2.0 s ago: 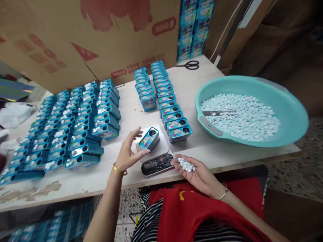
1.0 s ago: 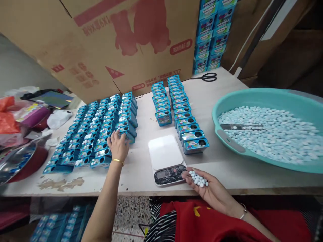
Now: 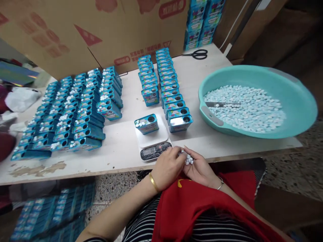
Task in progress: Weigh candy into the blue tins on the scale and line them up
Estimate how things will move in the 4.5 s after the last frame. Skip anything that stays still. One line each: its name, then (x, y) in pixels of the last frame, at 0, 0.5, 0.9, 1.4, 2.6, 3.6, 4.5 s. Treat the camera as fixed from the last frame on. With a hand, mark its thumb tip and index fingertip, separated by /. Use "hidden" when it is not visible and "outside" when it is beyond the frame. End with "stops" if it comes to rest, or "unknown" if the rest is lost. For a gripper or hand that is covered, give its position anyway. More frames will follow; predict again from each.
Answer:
blue candy tin: (146, 124) (146, 124) (146, 124) (146, 124) (146, 124) (147, 111) (152, 100)
handful of white candies: (188, 159) (188, 157) (178, 154) (180, 153) (173, 148) (183, 147) (185, 148)
left hand: (186, 162)/(186, 157) (184, 159)/(186, 156) (136, 127)/(137, 120) (139, 124)/(140, 125) (168, 144)/(167, 145) (148, 115)/(146, 106) (115, 113)/(114, 113)
right hand: (182, 148)/(180, 148) (182, 149)/(180, 146) (176, 148)/(170, 146) (177, 147)/(172, 145) (169, 140)/(164, 136) (182, 141)/(175, 138) (183, 143)/(178, 139)

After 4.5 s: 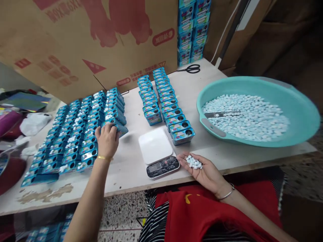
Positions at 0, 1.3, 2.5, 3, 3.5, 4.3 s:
blue candy tin: (116, 128) (155, 142) (155, 142) (155, 142) (157, 143) (158, 146)
handful of white candies: (193, 162) (193, 165) (180, 166) (192, 164) (183, 160) (177, 156)
left hand: (121, 131)/(120, 131) (137, 147)/(135, 141) (166, 156)/(167, 151) (136, 140)/(134, 132) (155, 147)/(153, 137) (154, 152)/(156, 145)
right hand: (190, 156)/(185, 152) (190, 158)/(182, 155) (178, 156)/(170, 156) (189, 155)/(183, 153) (180, 149)/(175, 148) (174, 146)/(171, 142)

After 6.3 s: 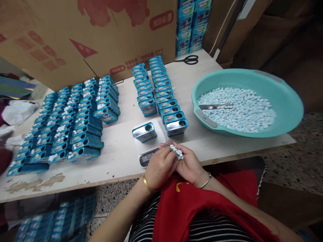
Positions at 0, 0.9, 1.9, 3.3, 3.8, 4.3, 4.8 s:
blue candy tin: (106, 115) (106, 115) (106, 115) (104, 113) (125, 133) stops
handful of white candies: (177, 152) (186, 160) (185, 163) (177, 146) (153, 144) (167, 153) (171, 150)
left hand: (179, 159)/(178, 159) (181, 159)/(184, 155) (161, 144)/(162, 141) (106, 118)/(105, 116) (122, 134)/(120, 134) (98, 157)/(98, 157) (107, 168)/(106, 166)
right hand: (173, 144)/(169, 141) (181, 151)/(177, 146) (183, 154)/(178, 151) (175, 141)/(171, 137) (150, 138)/(147, 136) (164, 147)/(159, 144) (168, 144)/(163, 141)

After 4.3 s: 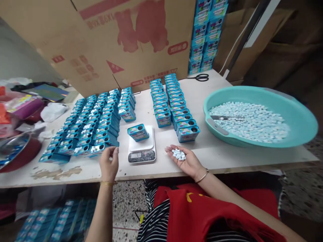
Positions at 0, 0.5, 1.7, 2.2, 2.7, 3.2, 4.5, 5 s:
handful of white candies: (179, 155) (183, 152) (239, 237) (250, 212) outside (144, 231) (165, 149) (151, 155)
left hand: (119, 149)/(119, 149) (123, 163)/(121, 161) (160, 208)/(160, 206) unknown
right hand: (176, 149)/(172, 146) (180, 146)/(175, 143) (247, 228)/(241, 216) (258, 206)/(254, 193) (193, 239)/(191, 230) (149, 217)/(143, 212) (166, 144)/(164, 142) (153, 148)/(150, 147)

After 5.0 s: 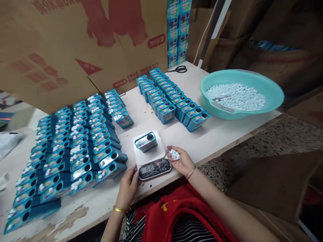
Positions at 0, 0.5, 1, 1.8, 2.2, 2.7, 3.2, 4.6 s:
handful of white candies: (174, 155) (185, 175) (173, 162) (184, 161) (183, 166) (176, 167) (174, 165) (186, 160)
left hand: (139, 170)/(138, 164) (185, 185)/(189, 180) (163, 151)/(163, 148) (136, 143)/(136, 139) (135, 147)/(135, 143) (165, 158)/(170, 154) (155, 149)/(155, 147) (131, 116)/(128, 114)
right hand: (172, 147)/(170, 147) (181, 165)/(180, 163) (173, 152)/(173, 151) (184, 153)/(182, 151) (183, 158)/(180, 155) (176, 156)/(171, 156) (174, 156)/(169, 155) (184, 153)/(182, 151)

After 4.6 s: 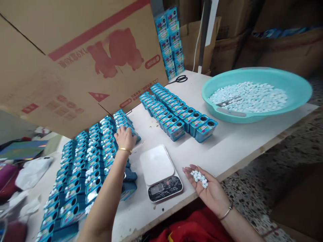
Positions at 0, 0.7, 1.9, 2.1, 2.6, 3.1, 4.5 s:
blue candy tin: (131, 134) (157, 163) (154, 164) (154, 164) (154, 164) (154, 164) (185, 131)
handful of white candies: (199, 177) (199, 188) (188, 197) (189, 195) (190, 203) (200, 198) (202, 188)
left hand: (137, 134)/(134, 131) (159, 163)/(157, 160) (162, 170)/(163, 170) (153, 157)/(155, 157) (181, 207)/(184, 197) (147, 195)/(147, 182) (183, 138)/(180, 130)
right hand: (196, 169)/(193, 166) (195, 176)/(190, 174) (185, 184)/(179, 183) (186, 183)/(180, 181) (182, 187)/(177, 185) (197, 187)/(191, 182) (198, 176)/(194, 175)

